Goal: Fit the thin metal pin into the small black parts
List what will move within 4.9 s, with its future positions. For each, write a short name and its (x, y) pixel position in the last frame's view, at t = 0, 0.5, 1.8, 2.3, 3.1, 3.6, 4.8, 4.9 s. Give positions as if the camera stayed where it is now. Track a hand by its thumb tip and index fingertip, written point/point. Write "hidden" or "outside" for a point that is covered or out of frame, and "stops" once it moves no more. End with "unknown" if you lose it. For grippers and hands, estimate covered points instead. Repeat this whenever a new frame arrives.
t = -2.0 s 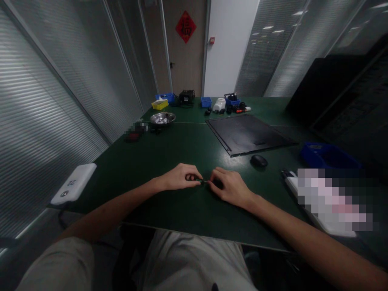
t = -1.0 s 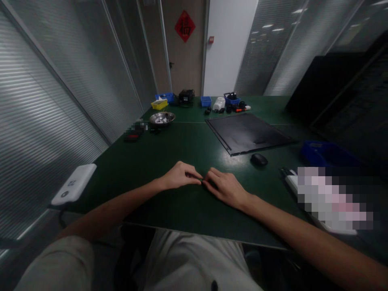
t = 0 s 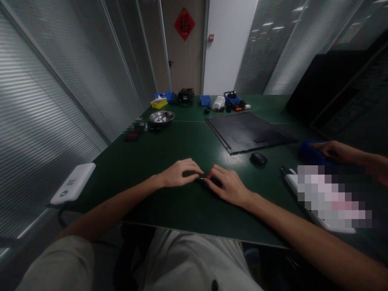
small black part: (195, 175) (195, 174) (130, 142) (120, 141) hidden hidden hidden hidden
left hand: (199, 177)/(205, 175) (201, 181)/(203, 176) (132, 144)/(133, 141) (121, 144)/(123, 141) (120, 144)/(122, 143) (120, 144)/(120, 144) (196, 176)/(198, 176) (196, 177)/(199, 177)

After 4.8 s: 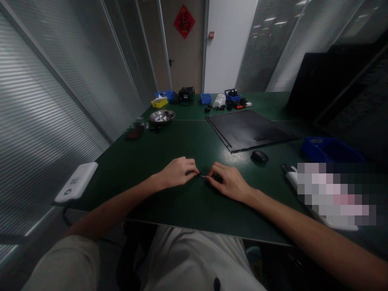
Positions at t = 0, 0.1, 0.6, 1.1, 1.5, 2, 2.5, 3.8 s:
left hand: (196, 174)/(198, 174) (196, 176)/(199, 175) (198, 178)/(201, 175) (199, 178)/(201, 175) (200, 180)/(203, 176) (201, 180)/(202, 177) (201, 180)/(204, 175) (198, 178)/(206, 178)

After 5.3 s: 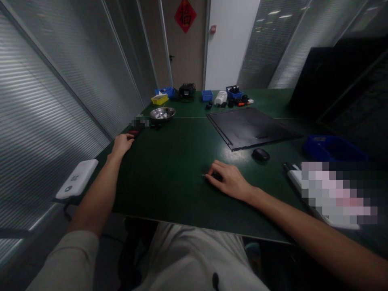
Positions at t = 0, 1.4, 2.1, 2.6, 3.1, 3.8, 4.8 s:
left hand: (134, 140)/(135, 137) (125, 140)/(125, 141) (125, 139)/(126, 139) (127, 139)/(126, 139) (127, 140)/(127, 139) (202, 172)/(205, 170) (199, 178)/(202, 173)

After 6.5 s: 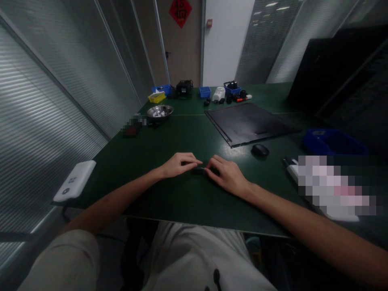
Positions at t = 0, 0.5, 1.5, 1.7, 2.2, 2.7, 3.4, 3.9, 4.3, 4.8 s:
small black part: (196, 166) (195, 165) (191, 156) (178, 147) (127, 139) hidden hidden hidden hidden hidden
left hand: (197, 166)/(203, 164) (196, 167)/(202, 163) (189, 159)/(194, 154) (177, 151)/(182, 147) (129, 140)/(130, 136) (123, 140)/(125, 137) (122, 140)/(125, 138) (122, 140)/(124, 139) (122, 140)/(124, 139) (126, 136)/(129, 134)

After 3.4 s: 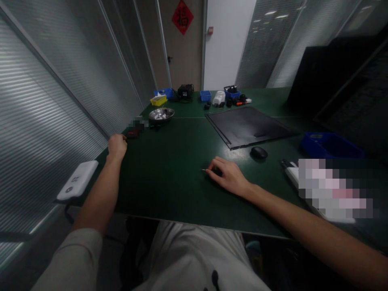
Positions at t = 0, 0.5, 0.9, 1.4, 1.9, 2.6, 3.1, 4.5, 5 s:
left hand: (124, 141)/(127, 139) (124, 141)/(126, 140) (125, 141)/(126, 140) (128, 137)/(132, 135) (198, 165)/(205, 162) (196, 170)/(208, 163) (199, 170)/(205, 168) (199, 176)/(201, 173) (200, 177)/(201, 173)

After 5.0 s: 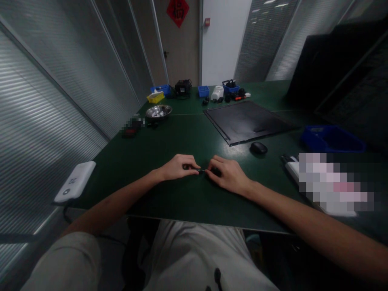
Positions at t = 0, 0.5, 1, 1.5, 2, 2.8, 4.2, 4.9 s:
small black part: (194, 168) (194, 168) (193, 167) (194, 167) (193, 166) (196, 166) (148, 139) hidden
left hand: (199, 175)/(201, 171) (200, 175)/(201, 170) (200, 175)/(201, 170) (198, 175)/(202, 171) (198, 170)/(202, 171) (196, 162)/(200, 162) (150, 140)/(152, 138) (121, 141)/(121, 139)

